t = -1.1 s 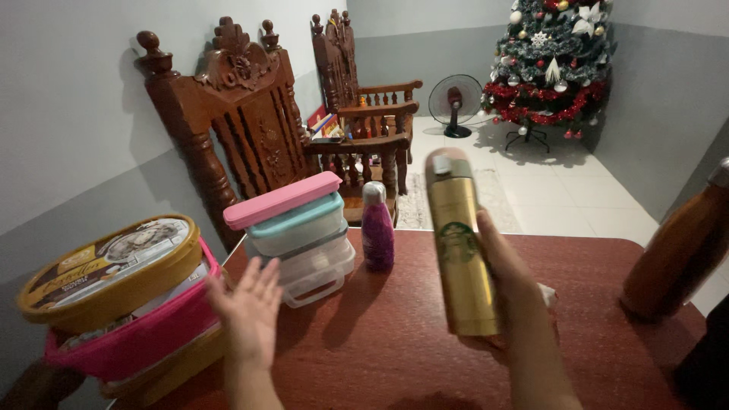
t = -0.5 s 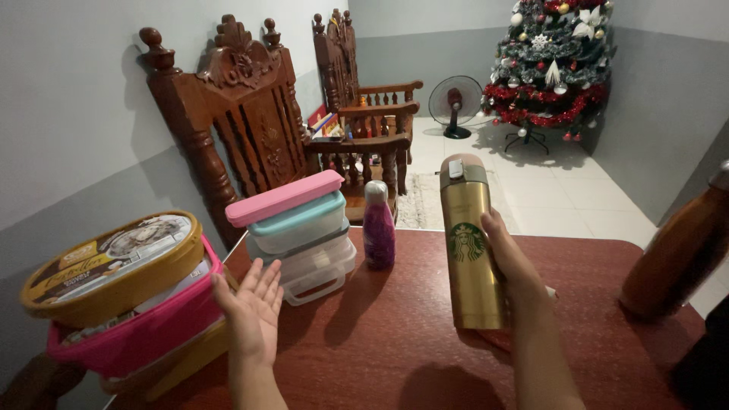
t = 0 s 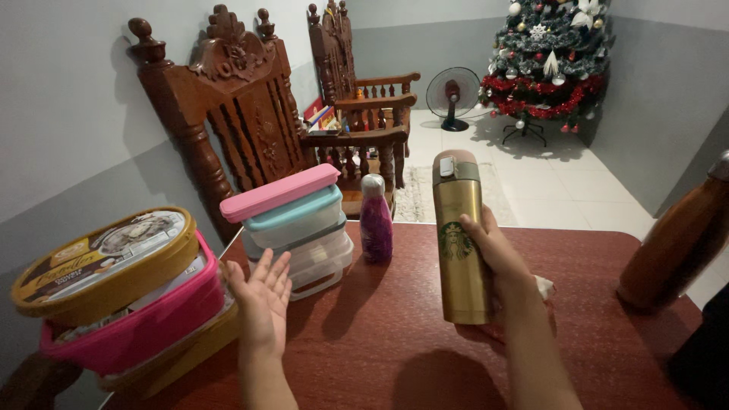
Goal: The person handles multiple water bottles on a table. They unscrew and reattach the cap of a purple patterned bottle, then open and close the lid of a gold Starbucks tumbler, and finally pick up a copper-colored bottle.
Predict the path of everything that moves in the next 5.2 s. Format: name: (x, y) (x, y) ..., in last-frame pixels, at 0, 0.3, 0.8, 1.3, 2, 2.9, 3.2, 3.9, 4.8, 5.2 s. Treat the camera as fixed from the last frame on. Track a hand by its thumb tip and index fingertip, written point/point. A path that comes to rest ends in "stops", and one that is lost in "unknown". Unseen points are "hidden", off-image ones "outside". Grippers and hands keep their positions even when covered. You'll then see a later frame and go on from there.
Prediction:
gold Starbucks tumbler: (461, 238) (448, 244) (437, 231) (432, 211) stops
copper bottle with silver cap: (678, 243) (678, 243) (678, 243) (678, 243) (678, 243) (678, 243) (678, 243) (678, 243) (653, 203) (664, 168)
left hand: (225, 265)/(270, 252) (246, 251)/(286, 239) (299, 244)/(329, 228) (298, 243)/(327, 230) (315, 241)/(338, 228) (384, 234)/(406, 215) (428, 203)/(434, 189) (469, 69)/(458, 87) (460, 67)/(459, 89) (443, 48)/(471, 60)
right hand: (459, 220)/(469, 208) (441, 231)/(453, 217) (433, 241)/(443, 206) (434, 221)/(435, 198) (491, 208)/(497, 197) (669, 173)/(672, 153) (685, 136)/(681, 121) (697, 153)/(711, 119) (654, 164)/(641, 143) (663, 53)/(663, 40)

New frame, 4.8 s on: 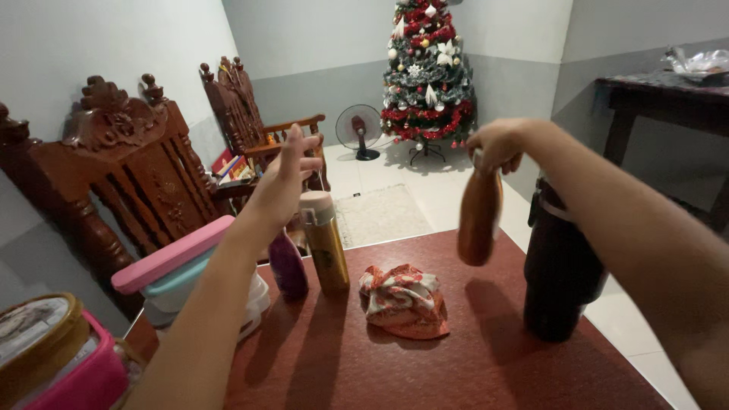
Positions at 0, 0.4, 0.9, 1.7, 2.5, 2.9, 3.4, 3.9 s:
copper bottle with silver cap: (481, 208) (448, 188) (300, 212) (45, 271) outside (52, 376) (145, 390) (186, 409)
left hand: (292, 131)/(314, 143) (261, 124)/(308, 122) (301, 156)/(308, 149) (127, 294)/(89, 211) (5, 330)/outside (107, 359)/(38, 327) (189, 389)/(149, 329) (224, 409)/(183, 348)
right hand: (481, 177)/(472, 163) (442, 106)/(447, 93) (324, 89)/(335, 104) (203, 146)/(182, 172) (125, 218)/(102, 231) (206, 243)/(184, 253) (273, 279)/(248, 286) (281, 281)/(274, 299)

